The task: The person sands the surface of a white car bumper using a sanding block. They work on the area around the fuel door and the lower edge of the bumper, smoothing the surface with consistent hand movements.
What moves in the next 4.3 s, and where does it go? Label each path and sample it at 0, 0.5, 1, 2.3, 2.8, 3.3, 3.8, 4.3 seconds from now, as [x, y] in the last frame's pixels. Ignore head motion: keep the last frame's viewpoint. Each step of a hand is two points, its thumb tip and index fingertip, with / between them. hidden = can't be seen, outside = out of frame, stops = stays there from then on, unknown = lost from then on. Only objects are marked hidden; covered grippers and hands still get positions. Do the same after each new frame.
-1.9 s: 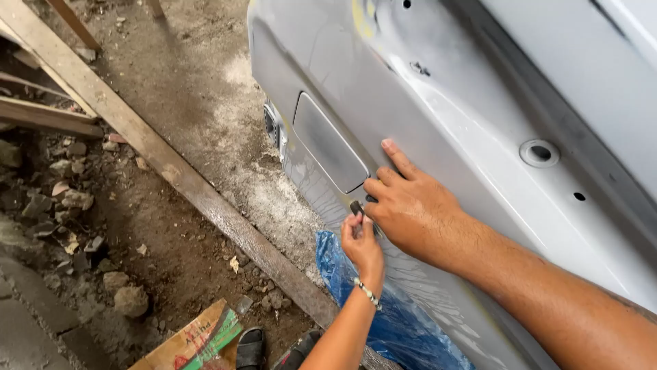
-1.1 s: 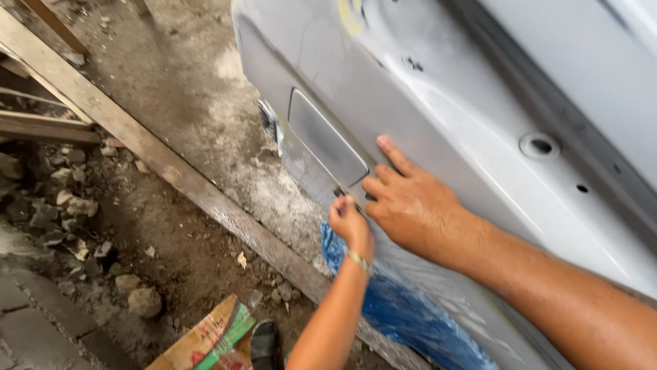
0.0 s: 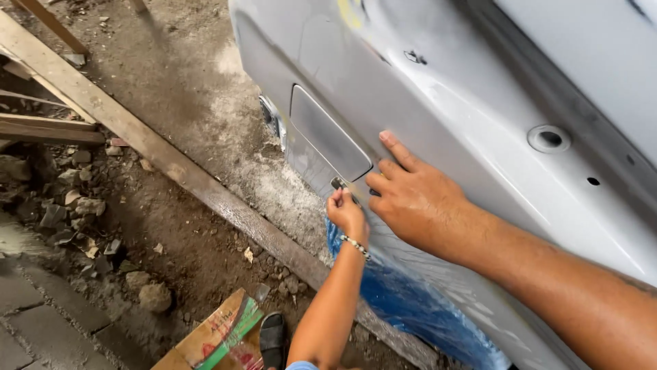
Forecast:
small dark folded sandpaper: [338, 184] [349, 198] [363, 207] [336, 191] [325, 183] [341, 190] [347, 194] [339, 190]
left hand: [346, 189]/[344, 190] [359, 206]/[356, 208] [372, 219]/[370, 216] [346, 199]/[341, 201] [333, 189]/[332, 192] [351, 198]/[345, 200] [357, 203]/[352, 204] [347, 197]/[343, 199]
right hand: [397, 205]/[391, 208] [394, 214]/[383, 214] [392, 215]/[388, 215] [383, 213]/[380, 214] [385, 210]/[378, 213] [382, 208]/[373, 205] [386, 213]/[385, 216] [388, 216]/[380, 221]

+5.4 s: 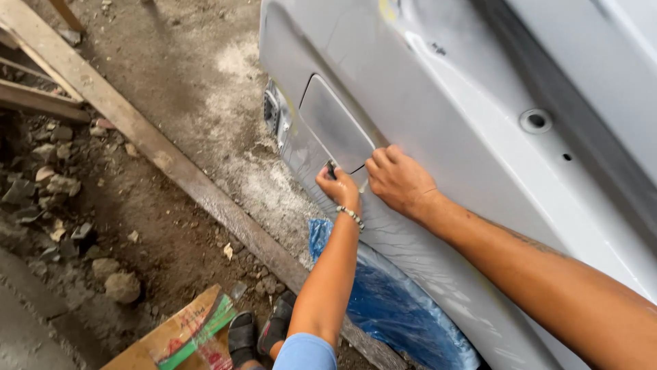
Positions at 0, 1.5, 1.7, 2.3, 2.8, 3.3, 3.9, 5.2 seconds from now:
small dark folded sandpaper: [332, 170] [355, 187] [329, 166] [341, 177] [362, 201] [374, 210] [411, 285] hidden
gray and yellow wet rag: hidden [377, 166] hidden hidden hidden hidden hidden [217, 202]
left hand: [335, 169]/[325, 168] [364, 195]/[360, 193] [343, 179]/[341, 182] [349, 184]/[347, 185] [370, 206]/[358, 201] [378, 218]/[358, 184] [415, 274]/[391, 227] [245, 159]/[253, 197]
right hand: [385, 181]/[390, 173] [400, 176]/[391, 183] [390, 175]/[384, 181] [396, 184]/[388, 187] [398, 191]/[389, 192] [409, 197]/[391, 200] [452, 258]/[438, 252] [232, 205]/[278, 181]

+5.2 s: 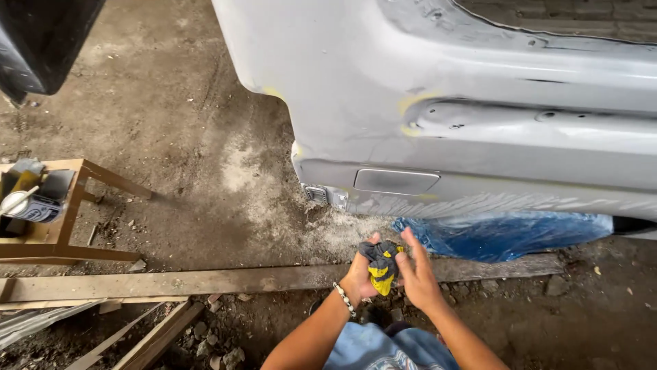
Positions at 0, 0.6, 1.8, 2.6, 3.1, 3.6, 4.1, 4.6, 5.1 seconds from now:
small dark folded sandpaper: hidden hidden [337, 223] [315, 200] [318, 210] [319, 214] [320, 218] hidden hidden
gray and yellow wet rag: [381, 264] [397, 249] [313, 213] [291, 210] [297, 219] [291, 222] [294, 222] [318, 199] [351, 170]
left hand: [375, 234]/[395, 248] [394, 225]/[413, 236] [324, 213]/[321, 213] [307, 204]/[322, 205] [308, 207]/[311, 213] [303, 207]/[305, 211] [299, 213]/[307, 212] [308, 198]/[314, 196] [328, 186]/[343, 181]
right hand: [395, 258]/[404, 231] [413, 246]/[407, 243] [343, 233]/[347, 224] [313, 216]/[316, 210] [301, 220]/[313, 215] [285, 216]/[301, 209] [318, 225]/[315, 220] [320, 208]/[326, 206] [322, 188]/[339, 194]

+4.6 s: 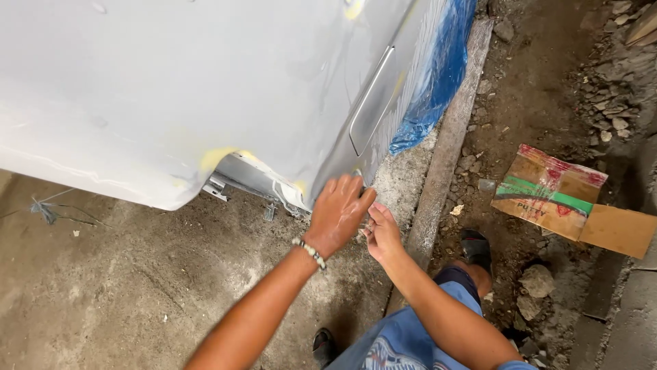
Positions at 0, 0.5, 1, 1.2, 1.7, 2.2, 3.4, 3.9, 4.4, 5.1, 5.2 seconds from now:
gray and yellow wet rag: [372, 191] [358, 122] [361, 142] [350, 143] hidden hidden hidden [346, 145] [344, 151] [341, 161] [343, 155]
left hand: [365, 205]/[365, 195] [365, 161]/[368, 138] [369, 180]/[366, 156] [366, 176]/[362, 153] [362, 169]/[356, 154] [366, 165]/[358, 152] [362, 171]/[359, 157] [368, 162]/[361, 147] [359, 171]/[368, 150] [361, 178]/[367, 150] [364, 165]/[359, 150]
right hand: [372, 209]/[372, 204] [355, 191]/[368, 176] [343, 178]/[367, 163] [350, 194]/[356, 181] [345, 191]/[364, 183] [355, 184]/[361, 174] [369, 159]/[361, 156] [350, 172]/[366, 159] [375, 153]/[376, 152] [370, 163]/[370, 164] [355, 186]/[365, 173]

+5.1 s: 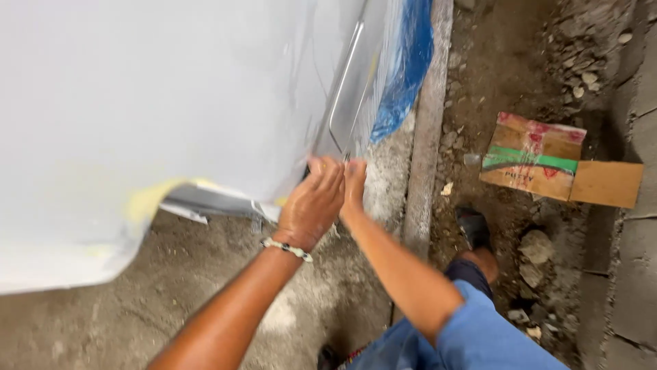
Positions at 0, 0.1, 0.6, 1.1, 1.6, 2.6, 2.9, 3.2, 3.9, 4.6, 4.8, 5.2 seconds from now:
small dark folded sandpaper: [347, 158] [347, 158] [350, 159] hidden hidden [356, 171] [355, 175] [354, 180] [353, 189] [352, 184] [352, 182] [354, 168]
gray and yellow wet rag: [307, 172] [310, 164] [307, 177] [321, 180] [321, 177] [324, 187] [324, 190] [323, 195] [325, 197] [325, 194] [323, 189] [324, 183]
left hand: [333, 188]/[334, 157] [336, 172]/[328, 156] [329, 192]/[338, 158] [335, 206]/[328, 176] [340, 203]/[335, 178] [342, 210]/[338, 184] [342, 212]/[339, 188] [342, 215]/[338, 191] [345, 218]/[340, 195] [351, 218]/[341, 195] [346, 209]/[341, 188] [349, 201]/[342, 181]
right hand: [346, 164]/[347, 164] [332, 192]/[343, 177] [350, 161]/[350, 159] [354, 201]/[333, 185] [350, 197]/[328, 190] [353, 176]/[354, 175] [357, 173]/[357, 175] [356, 178]/[354, 180] [354, 193]/[339, 194] [335, 209]/[338, 199] [342, 198]/[345, 193] [356, 177]/[357, 175]

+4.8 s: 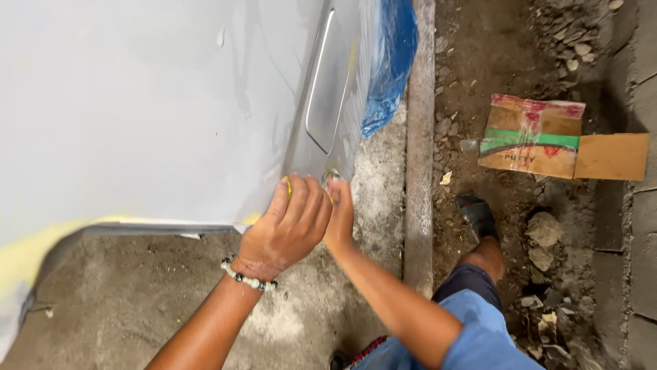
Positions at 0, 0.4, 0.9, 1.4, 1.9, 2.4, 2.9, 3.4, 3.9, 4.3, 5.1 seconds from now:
small dark folded sandpaper: [332, 176] [335, 161] [344, 146] [343, 149] [336, 153] [339, 148] [346, 148] [345, 148] [341, 159] [346, 150] [344, 138]
gray and yellow wet rag: [288, 188] [290, 181] [289, 177] [291, 166] [311, 144] stops
left hand: [318, 207]/[309, 185] [320, 198]/[309, 177] [315, 193]/[307, 171] [315, 181]/[309, 154] [334, 160]/[333, 130] [332, 160]/[328, 139] [333, 163]/[330, 141] [332, 167]/[331, 144] [333, 168]/[335, 145] [332, 169]/[335, 149] [330, 165]/[329, 145]
right hand: [323, 194]/[325, 189] [338, 169]/[340, 167] [341, 152]/[343, 153] [342, 152]/[343, 151] [339, 152]/[340, 152] [341, 152]/[342, 152] [344, 153]/[345, 154] [343, 155]/[345, 157] [343, 157]/[345, 156] [343, 155]/[344, 156] [343, 144]/[343, 142]

